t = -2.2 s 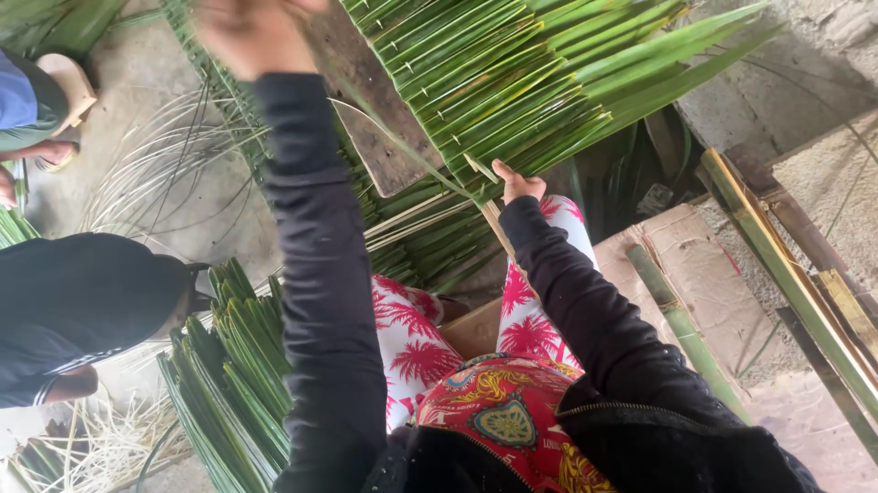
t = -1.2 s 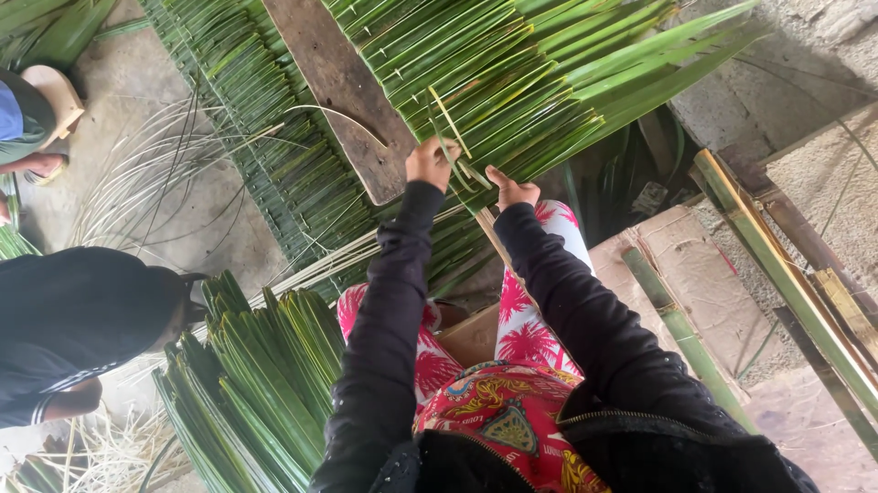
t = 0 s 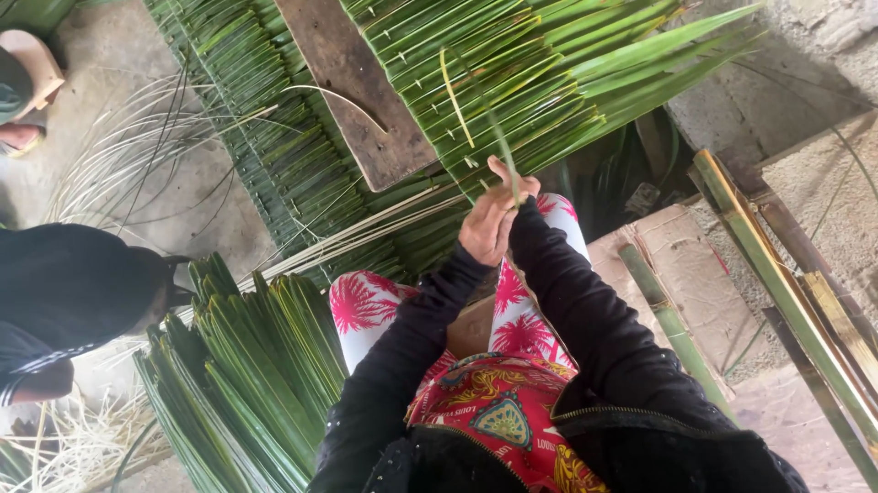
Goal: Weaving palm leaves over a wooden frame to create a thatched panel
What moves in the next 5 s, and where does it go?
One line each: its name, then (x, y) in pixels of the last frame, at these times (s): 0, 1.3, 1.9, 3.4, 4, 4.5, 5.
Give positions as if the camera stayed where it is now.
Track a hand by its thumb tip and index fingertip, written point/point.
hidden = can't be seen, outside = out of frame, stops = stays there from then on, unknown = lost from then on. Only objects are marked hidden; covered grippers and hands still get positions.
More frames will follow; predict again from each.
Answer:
thin binding strip: (494, 123) (554, 96) (410, 39) stops
thatched palm panel on bamboo slat: (508, 89) (504, 85) (463, 102) (457, 126) (454, 124) (459, 124) (441, 122)
long green palm leaf: hidden hidden hidden hidden (277, 364) (275, 363) (337, 334)
left hand: (515, 210)/(525, 193) (595, 300)/(594, 287) (424, 283)/(403, 264) (299, 365)/(272, 376) (277, 364)/(260, 364) (262, 353)/(244, 347) (323, 309)/(311, 298)
right hand: (492, 169)/(501, 162) (511, 153)/(540, 170) (513, 200)/(491, 206) (509, 202)/(497, 195) (508, 199)/(496, 193) (508, 198)/(497, 192) (518, 201)/(524, 191)

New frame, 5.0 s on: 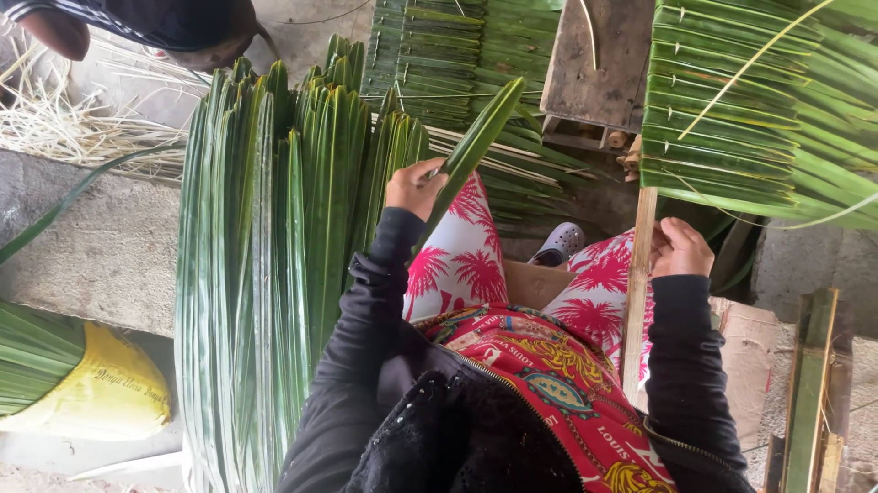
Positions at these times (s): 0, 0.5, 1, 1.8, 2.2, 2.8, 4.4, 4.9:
long green palm leaf: (436, 205) hidden hidden (398, 220) (466, 218) (475, 240) (411, 124) (412, 198)
long green palm leaf: hidden (339, 186) (355, 181) (380, 166) (472, 191) (339, 165) (297, 45) (415, 171)
left hand: (445, 174)/(441, 158) (356, 193)/(317, 180) (367, 198)/(340, 186) (400, 183)/(384, 173) (493, 223)/(467, 197) (337, 165)/(319, 144) (439, 17)/(456, 4) (506, 165)/(517, 154)
right hand: (666, 222)/(676, 218) (664, 224)/(671, 225) (666, 221)/(669, 221) (565, 211)/(568, 200) (490, 213)/(484, 189) (494, 228)/(486, 207) (586, 158)/(600, 117) (524, 194)/(528, 169)

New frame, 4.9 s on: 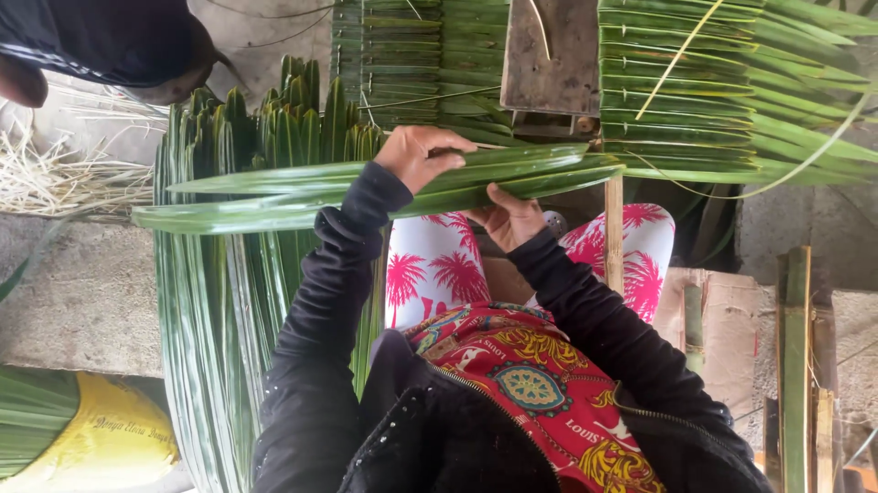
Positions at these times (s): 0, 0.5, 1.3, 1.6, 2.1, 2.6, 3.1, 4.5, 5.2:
thatched palm panel on bamboo slat: (693, 89) (693, 89) (693, 89) (693, 89) (693, 89) (693, 89) (693, 89) (693, 89) (768, 120)
long green palm leaf: (377, 205) (362, 226) (349, 236) (354, 233) (419, 218) (461, 213) (470, 200) (465, 208) (679, 203)
long green palm leaf: (377, 178) (377, 200) (378, 212) (384, 212) (437, 202) (477, 199) (487, 191) (481, 199) (704, 188)
left hand: (463, 162)/(473, 149) (494, 177)/(505, 164) (500, 194)/(508, 186) (508, 197)/(518, 190) (562, 215)/(568, 183) (574, 233)/(599, 193) (576, 228)/(599, 190) (591, 205)/(558, 208) (597, 187)/(571, 195)
right hand: (491, 188)/(492, 162) (477, 204)/(480, 194) (495, 199)/(491, 200) (505, 202)/(499, 206) (599, 197)/(587, 198) (642, 201)/(640, 207) (640, 194)/(635, 211) (606, 202)/(607, 219) (605, 189)/(601, 209)

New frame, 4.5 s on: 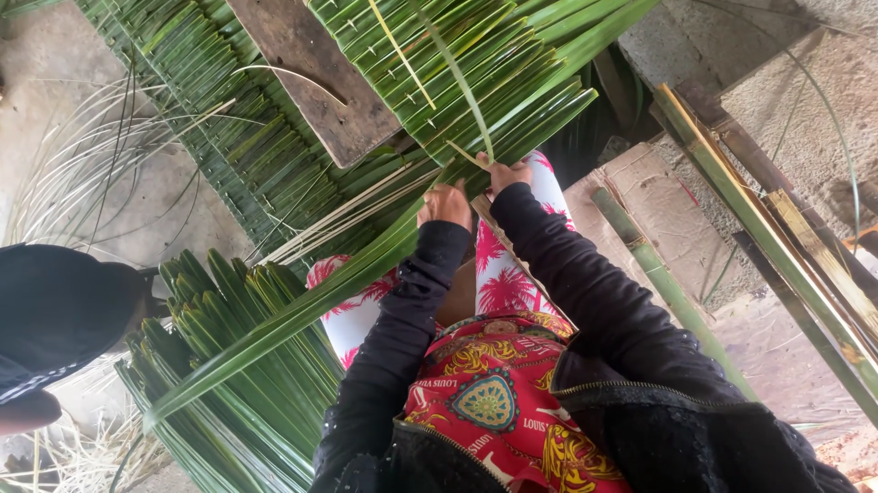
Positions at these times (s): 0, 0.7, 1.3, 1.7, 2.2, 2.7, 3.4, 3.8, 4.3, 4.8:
thatched palm panel on bamboo slat: (460, 68) (455, 65) (449, 48) (448, 51) (445, 53) (453, 57) (455, 51) (448, 55) stops
long green palm leaf: (377, 260) (536, 109) (564, 101) (571, 92) (569, 92) (571, 95) (567, 107) (566, 108) (566, 106) (563, 100)
long green palm leaf: (384, 242) (544, 81) (564, 90) (571, 81) (568, 81) (570, 83) (566, 96) (564, 97) (564, 95) (561, 89)
left hand: (462, 179)/(445, 200) (460, 156)/(452, 175) (452, 155)/(444, 169) (449, 160)/(445, 164) (446, 163)/(443, 170) (448, 161)/(442, 164) (433, 146)/(434, 152) (423, 155)/(430, 170) (431, 161)/(438, 164) (429, 156)/(435, 160)
right hand: (483, 156)/(501, 163) (469, 151)/(485, 163) (513, 96)/(514, 121) (523, 95)/(533, 108) (521, 96)/(543, 113) (522, 96)/(543, 113) (521, 100)/(546, 119) (525, 105)/(546, 121) (529, 98)/(556, 115) (523, 93)/(549, 113)

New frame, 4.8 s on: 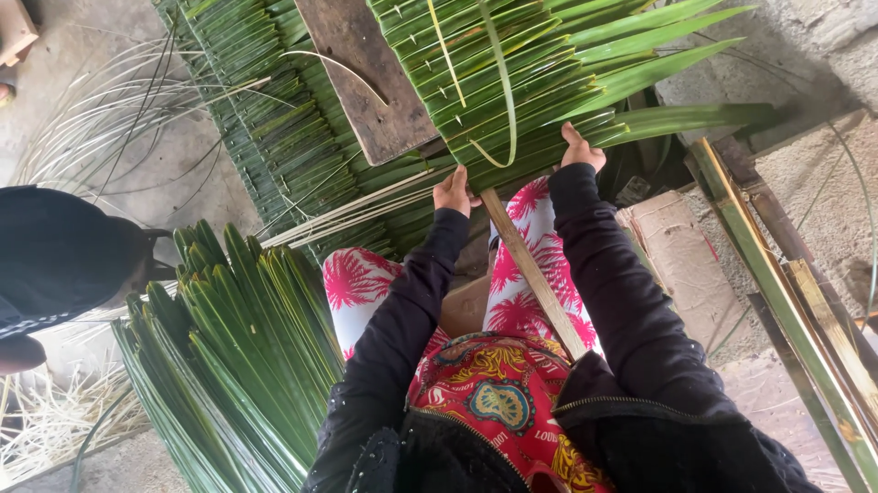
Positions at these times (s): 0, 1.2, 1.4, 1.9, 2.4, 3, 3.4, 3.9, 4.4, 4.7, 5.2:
thin binding strip: (499, 55) (499, 55) (499, 55) (499, 55) (499, 55) (467, 31) (477, 34) (494, 77) (488, 97) (506, 98) (526, 121)
thatched palm panel on bamboo slat: (508, 75) (507, 76) (504, 73) (496, 75) (499, 65) (491, 64) (497, 72) (505, 67) (502, 65) (502, 69) (494, 62)
long green palm leaf: (604, 133) (608, 121) (611, 126) (602, 125) (602, 115) (597, 118) (606, 118) (606, 117) (603, 116) (603, 118) (598, 112)
long green palm leaf: (604, 122) (609, 110) (612, 115) (603, 114) (603, 103) (598, 106) (607, 107) (606, 105) (604, 104) (603, 107) (598, 101)
left hand: (463, 164)/(467, 169) (473, 157)/(469, 170) (475, 159)/(466, 176) (479, 154)/(462, 164) (476, 153)/(465, 161) (441, 108)/(440, 103) (447, 90)/(444, 91) (466, 135)/(459, 136) (465, 137)/(457, 139) (466, 139)/(460, 141) (469, 145)/(461, 146)
right hand: (565, 119)/(586, 143) (563, 120)/(575, 135) (565, 124)/(575, 138) (561, 125)/(569, 146) (490, 144)/(504, 165) (484, 147)/(509, 165) (487, 150)/(510, 167) (497, 145)/(510, 160) (484, 150)/(498, 153) (484, 140)/(508, 159) (482, 140)/(506, 157)

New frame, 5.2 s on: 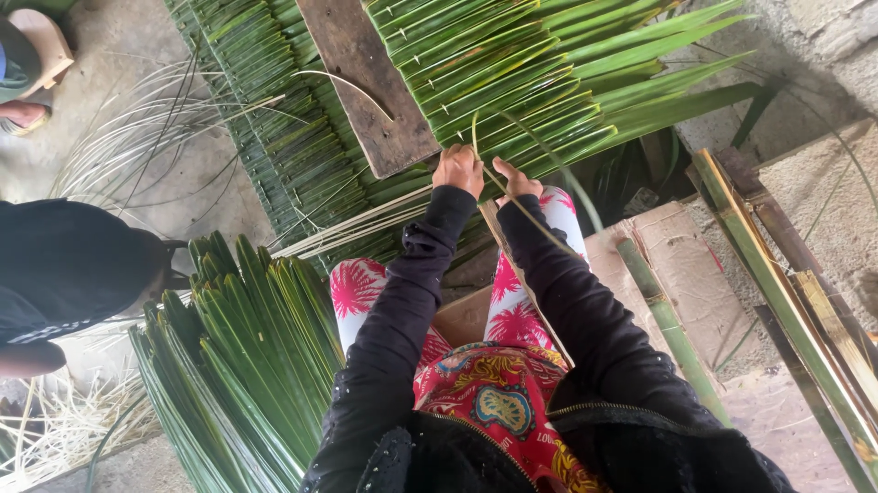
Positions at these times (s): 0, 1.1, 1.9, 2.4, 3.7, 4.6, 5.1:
thin binding strip: (535, 140) (543, 223) (542, 214) (543, 217) (545, 221) (546, 218) (565, 208)
thatched palm panel on bamboo slat: (508, 82) (511, 86) (514, 89) (518, 96) (511, 97) (501, 85) (492, 82)
long green palm leaf: (610, 130) (615, 134) (616, 132) (617, 139) (616, 143) (607, 139) (597, 143)
left hand: (482, 162)/(474, 162) (489, 203)/(493, 204) (480, 199)/(474, 195) (491, 197)/(491, 202) (492, 202)/(490, 200) (480, 173)/(476, 173) (466, 158)/(471, 158)
right hand: (495, 156)/(518, 173) (504, 165)/(524, 182) (506, 156)/(518, 163) (499, 156)/(511, 165) (495, 160)/(509, 175) (499, 167)/(506, 184) (500, 167)/(505, 187)

